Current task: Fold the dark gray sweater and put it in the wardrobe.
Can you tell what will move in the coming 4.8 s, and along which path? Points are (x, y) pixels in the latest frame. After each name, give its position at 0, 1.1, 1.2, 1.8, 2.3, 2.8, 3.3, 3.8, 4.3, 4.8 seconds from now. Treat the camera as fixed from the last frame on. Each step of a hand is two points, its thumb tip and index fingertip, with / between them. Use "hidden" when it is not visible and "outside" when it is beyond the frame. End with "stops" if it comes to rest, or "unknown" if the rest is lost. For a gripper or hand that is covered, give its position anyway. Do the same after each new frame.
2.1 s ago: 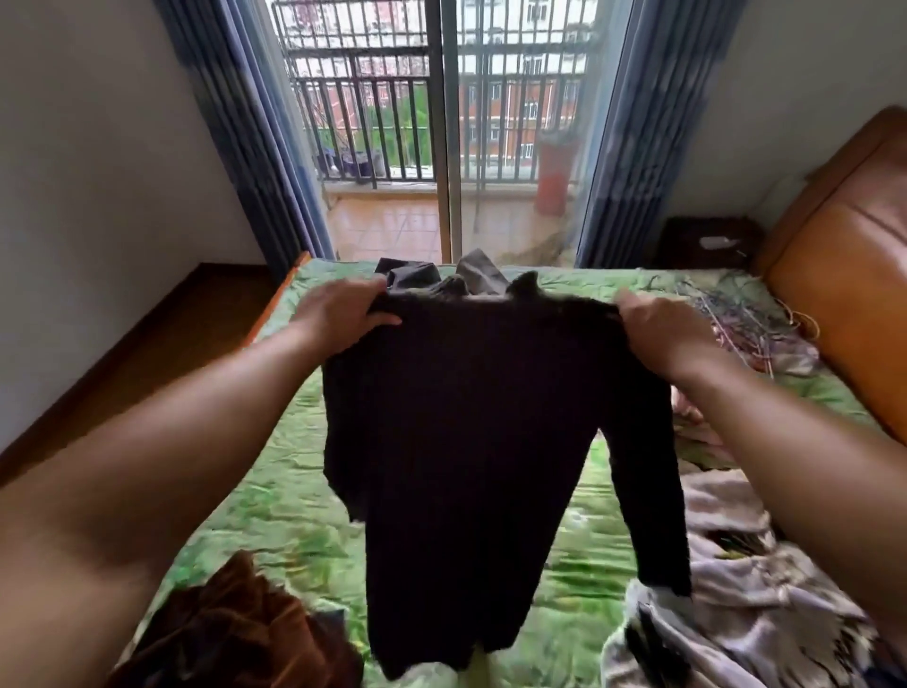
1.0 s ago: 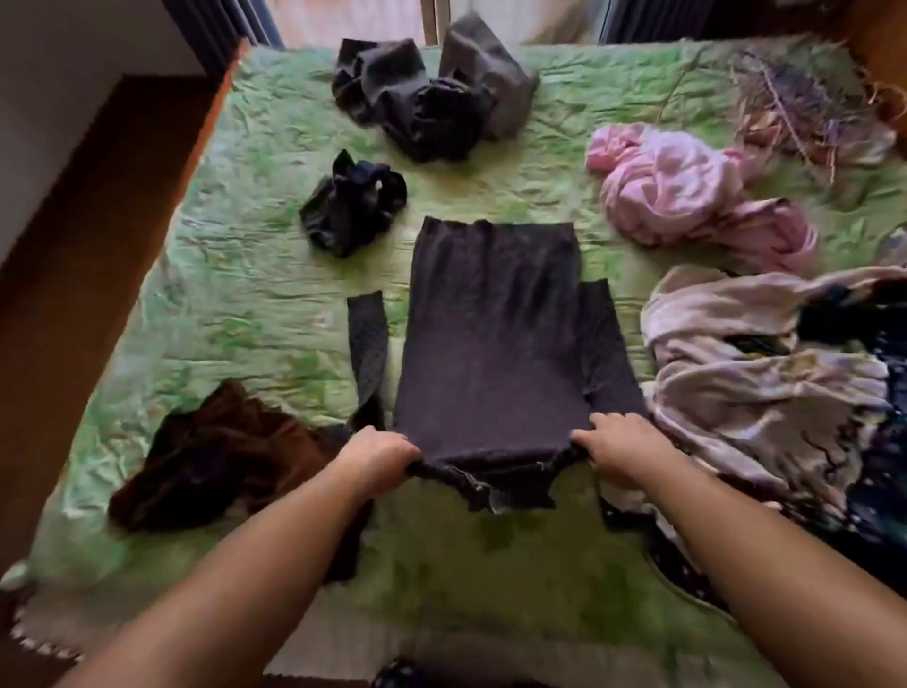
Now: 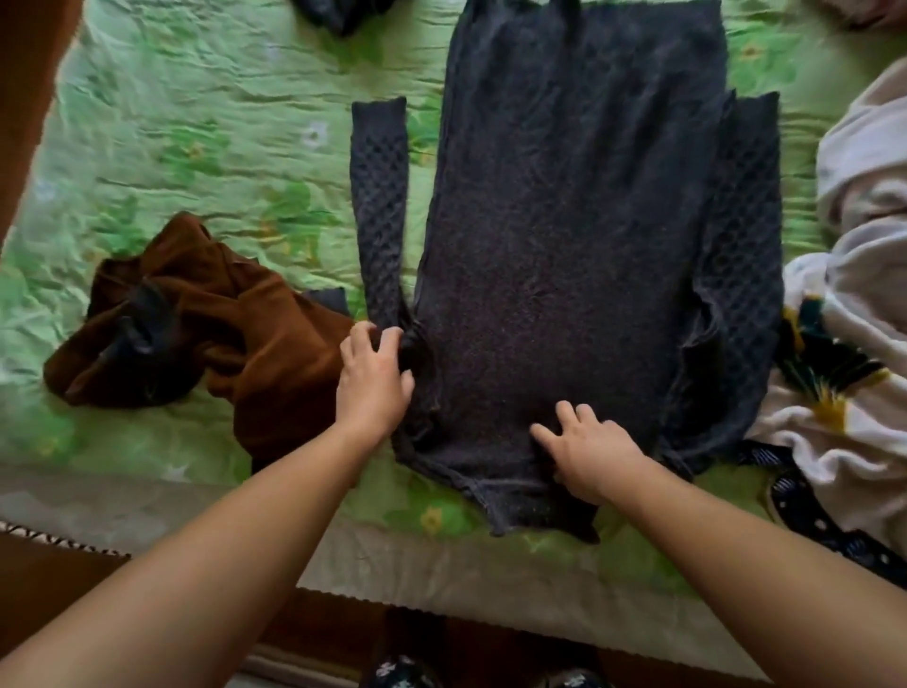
dark gray knit sweater: (560, 255) (555, 257) (574, 253) (593, 227) (596, 227) (602, 248) (596, 265) (596, 271) (609, 259) (564, 264)
left hand: (410, 376)/(398, 339) (476, 314)/(454, 275) (518, 320)/(501, 283) (510, 198)/(523, 167) (496, 191)/(478, 168) (479, 284)/(463, 289) (421, 320)/(407, 279) (700, 384)/(704, 351) (684, 385)/(684, 378) (562, 307)/(551, 281)
right hand: (555, 467)/(537, 425) (431, 130)/(409, 82) (501, 143)/(486, 99) (537, 121)/(531, 95) (554, 116)/(566, 96) (525, 371)/(544, 383) (465, 397)/(490, 406) (749, 298)/(794, 287) (759, 200)/(754, 223) (608, 210)/(614, 190)

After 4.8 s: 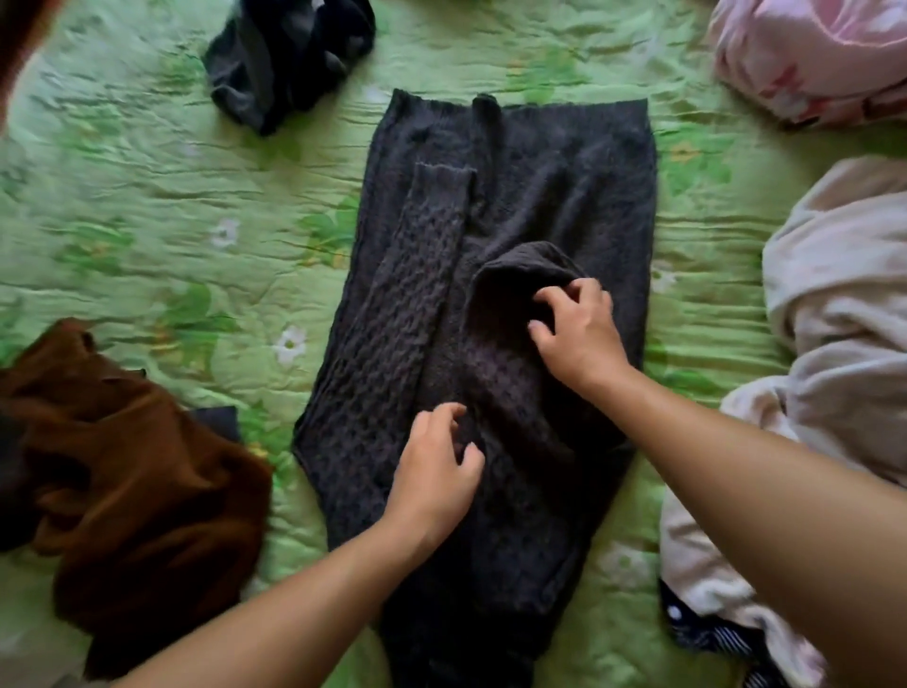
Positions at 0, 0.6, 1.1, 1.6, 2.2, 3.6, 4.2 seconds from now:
dark gray knit sweater: (482, 383) (480, 366) (486, 360) (481, 363) (475, 373) (478, 360) (479, 291)
left hand: (475, 440)/(465, 405) (482, 266)/(438, 242) (522, 226)/(503, 150) (509, 368)/(511, 329) (370, 540)/(390, 493) (348, 593)/(371, 524) (345, 263)/(322, 189)
right hand: (532, 321)/(540, 297) (496, 207)/(525, 197) (559, 251)/(557, 269) (550, 400)/(572, 367) (614, 515)/(586, 447) (584, 626)/(569, 554) (605, 275)/(642, 224)

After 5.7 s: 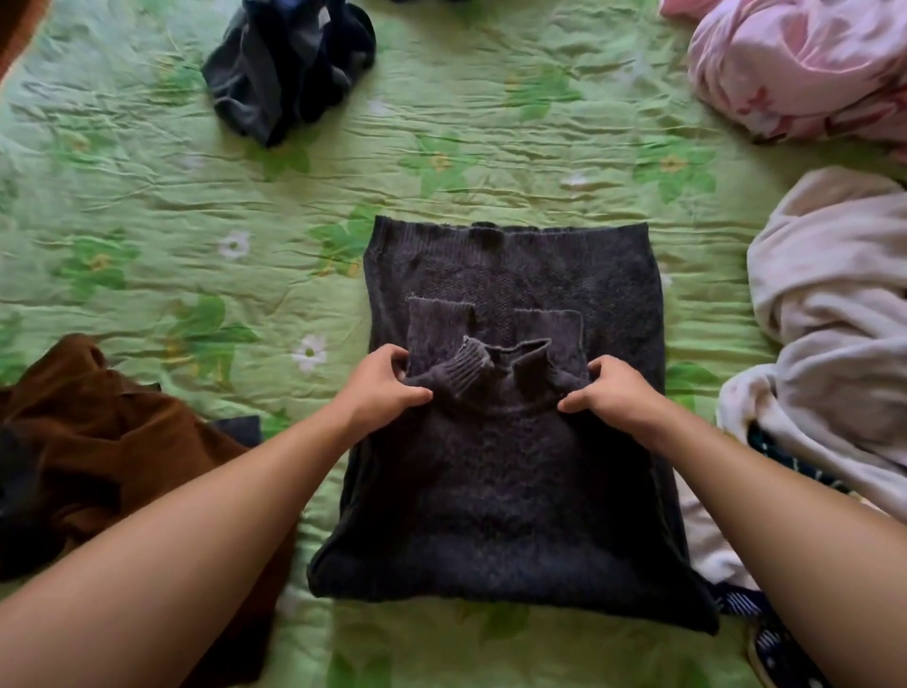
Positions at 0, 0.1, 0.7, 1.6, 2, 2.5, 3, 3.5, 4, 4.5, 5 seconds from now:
dark gray knit sweater: (510, 440) (510, 435) (512, 410) (511, 387) (511, 388) (507, 388) (509, 399) (494, 389) (586, 374) (606, 384) (573, 398)
left hand: (430, 393)/(412, 363) (423, 386)/(416, 364) (430, 345)/(422, 321) (393, 293)/(373, 274) (432, 379)/(411, 328) (430, 402)/(418, 349) (389, 439)/(344, 401) (382, 472)/(361, 446) (646, 482)/(593, 444) (619, 481)/(593, 417) (487, 471)/(466, 438)
right hand: (555, 408)/(575, 385) (562, 403)/(574, 392) (578, 349)/(598, 335) (624, 273)/(652, 277) (611, 356)/(657, 356) (567, 375)/(600, 322) (449, 380)/(451, 320) (404, 318)/(373, 313) (619, 267)/(590, 259) (634, 298)/(655, 272) (633, 320)/(644, 316)

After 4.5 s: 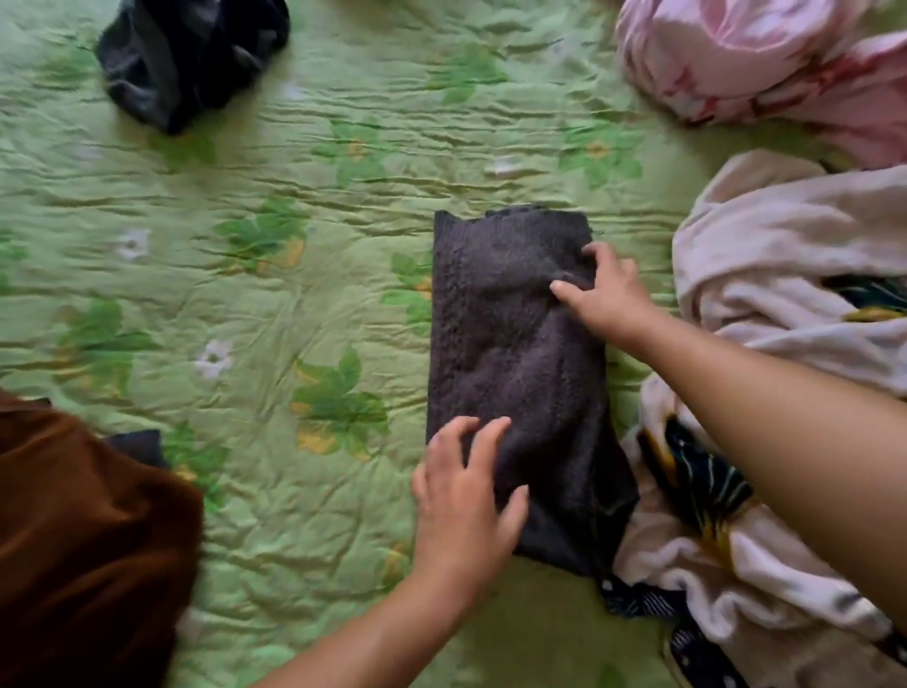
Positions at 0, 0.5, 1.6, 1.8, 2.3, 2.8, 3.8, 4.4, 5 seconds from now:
dark gray knit sweater: (522, 383) (487, 399) (406, 365) (420, 369) (416, 400) hidden hidden hidden hidden
left hand: (526, 486)/(500, 419) (382, 483)/(369, 446) (326, 399)/(283, 360) (300, 404)/(244, 389) (243, 397)/(218, 358) unknown
right hand: (553, 292)/(578, 264) (549, 315)/(569, 310) (497, 293)/(536, 245) (510, 302)/(547, 281) (561, 350)/(589, 337) unknown

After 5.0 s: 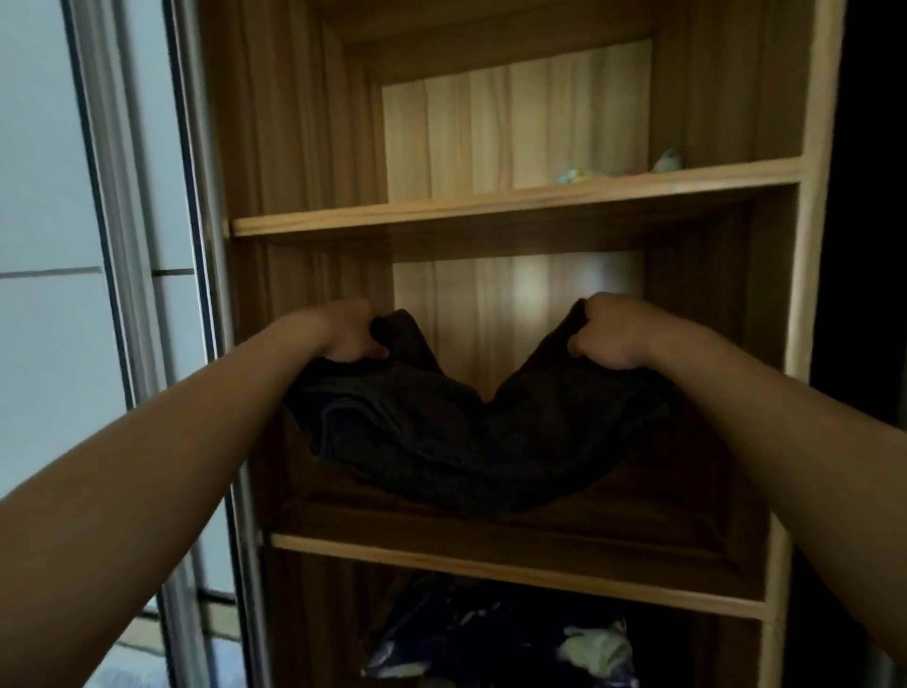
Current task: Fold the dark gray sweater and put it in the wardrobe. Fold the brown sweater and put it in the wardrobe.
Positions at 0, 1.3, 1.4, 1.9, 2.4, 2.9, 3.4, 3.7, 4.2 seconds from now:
dark gray knit sweater: (482, 440) (474, 436) (474, 434) (474, 428) (471, 421) (471, 421) (471, 421) hidden hidden
left hand: (390, 352)/(377, 339) (412, 446)/(429, 403) (417, 442)/(429, 402) (416, 449)/(425, 401) (416, 455)/(406, 444) (480, 493)/(481, 488) outside outside unknown
right hand: (569, 345)/(580, 332) (493, 441)/(506, 411) (493, 439)/(505, 408) (496, 440)/(510, 408) (528, 463)/(530, 452) (581, 540)/(597, 533) outside unknown

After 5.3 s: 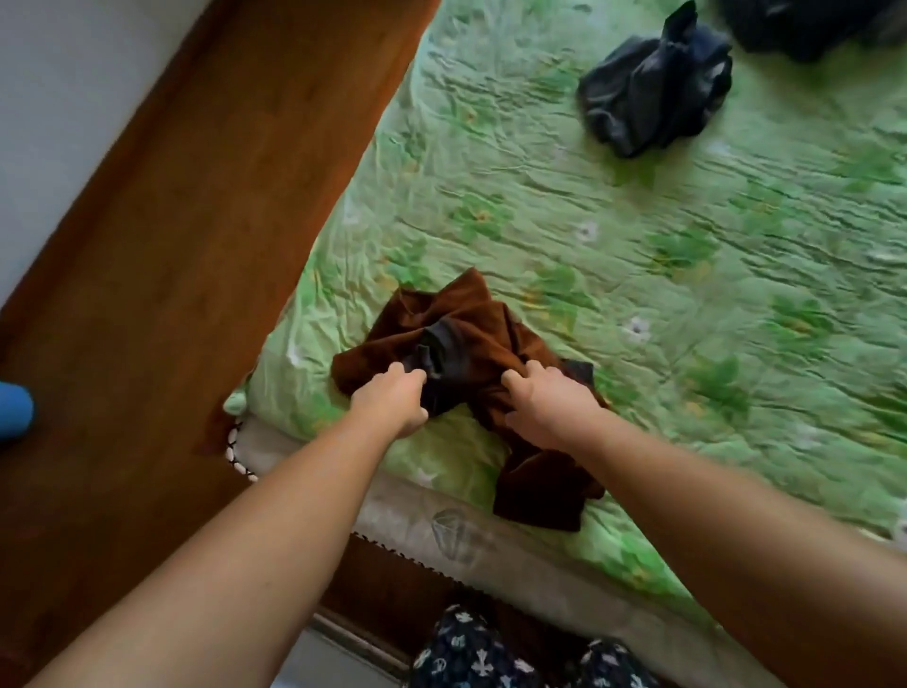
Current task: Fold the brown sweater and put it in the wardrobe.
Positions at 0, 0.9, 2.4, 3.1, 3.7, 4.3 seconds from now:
brown sweater with gray collar: (475, 376) (502, 389) outside outside outside (724, 348)
left hand: (425, 408)/(419, 381) (479, 318)/(492, 315) unknown
right hand: (504, 411)/(509, 382) (531, 347)/(534, 336) unknown

